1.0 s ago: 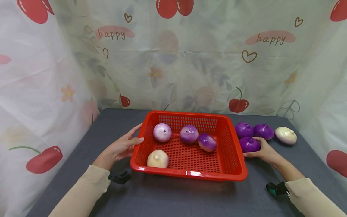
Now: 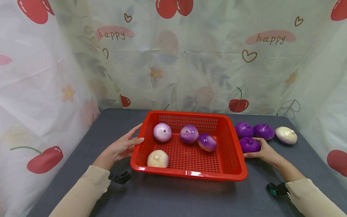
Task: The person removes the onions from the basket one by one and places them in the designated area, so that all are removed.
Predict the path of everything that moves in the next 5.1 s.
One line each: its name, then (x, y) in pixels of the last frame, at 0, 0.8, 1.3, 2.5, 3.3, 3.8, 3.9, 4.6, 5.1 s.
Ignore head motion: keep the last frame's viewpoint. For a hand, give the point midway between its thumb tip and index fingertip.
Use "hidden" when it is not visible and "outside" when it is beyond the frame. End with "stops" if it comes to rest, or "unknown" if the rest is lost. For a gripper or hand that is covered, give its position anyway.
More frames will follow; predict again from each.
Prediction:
right hand: (246, 144) (246, 144) (247, 142) (197, 105) (186, 121) (185, 127) (185, 130) (182, 136) (182, 134)

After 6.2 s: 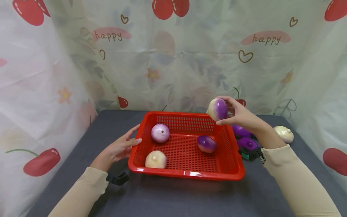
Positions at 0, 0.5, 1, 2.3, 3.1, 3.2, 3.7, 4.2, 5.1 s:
cream and purple onion: (217, 110) (246, 121) (262, 131) (271, 147) (268, 147) stops
right hand: (215, 111) (243, 119) (259, 126) (270, 145) (267, 147) (268, 146) (267, 146) (268, 146) (270, 143)

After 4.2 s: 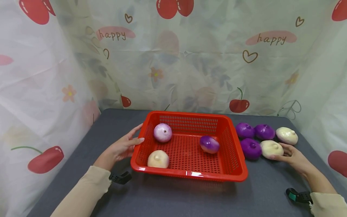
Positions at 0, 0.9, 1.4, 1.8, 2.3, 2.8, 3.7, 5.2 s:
cream onion with purple base: (158, 160) (158, 160) (158, 160) (158, 160) (158, 160) (158, 160) (158, 160) (229, 109)
right hand: (272, 147) (274, 144) (265, 112) (218, 102) (169, 130) (160, 146) (157, 157) (229, 108)

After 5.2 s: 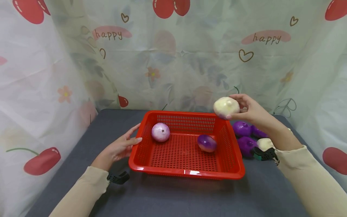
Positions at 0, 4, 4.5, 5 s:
cream onion with purple base: (226, 108) (289, 149) stops

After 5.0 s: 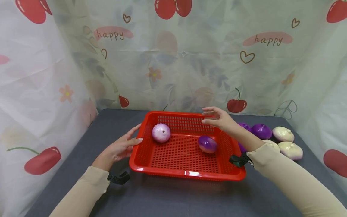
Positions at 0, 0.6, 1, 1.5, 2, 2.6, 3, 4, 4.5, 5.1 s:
purple and cream onion: (208, 145) (208, 145) (207, 144) (205, 142) (210, 120) (254, 109) (267, 131) (254, 165) stops
right hand: (202, 115) (195, 130) (196, 141) (196, 139) (206, 117) (251, 108) (267, 130) (251, 161) (253, 162) (253, 163)

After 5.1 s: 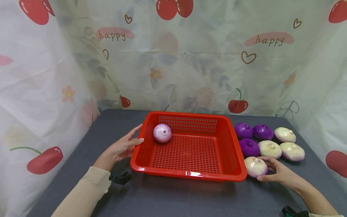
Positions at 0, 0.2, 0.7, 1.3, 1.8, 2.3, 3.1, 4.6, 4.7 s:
purple onion with pale base: (162, 133) (162, 133) (162, 133) (162, 133) (162, 133) (162, 135) (164, 135) (271, 131) (284, 140)
right hand: (255, 164) (254, 164) (257, 149) (192, 118) (163, 124) (161, 133) (164, 133) (273, 130) (278, 137)

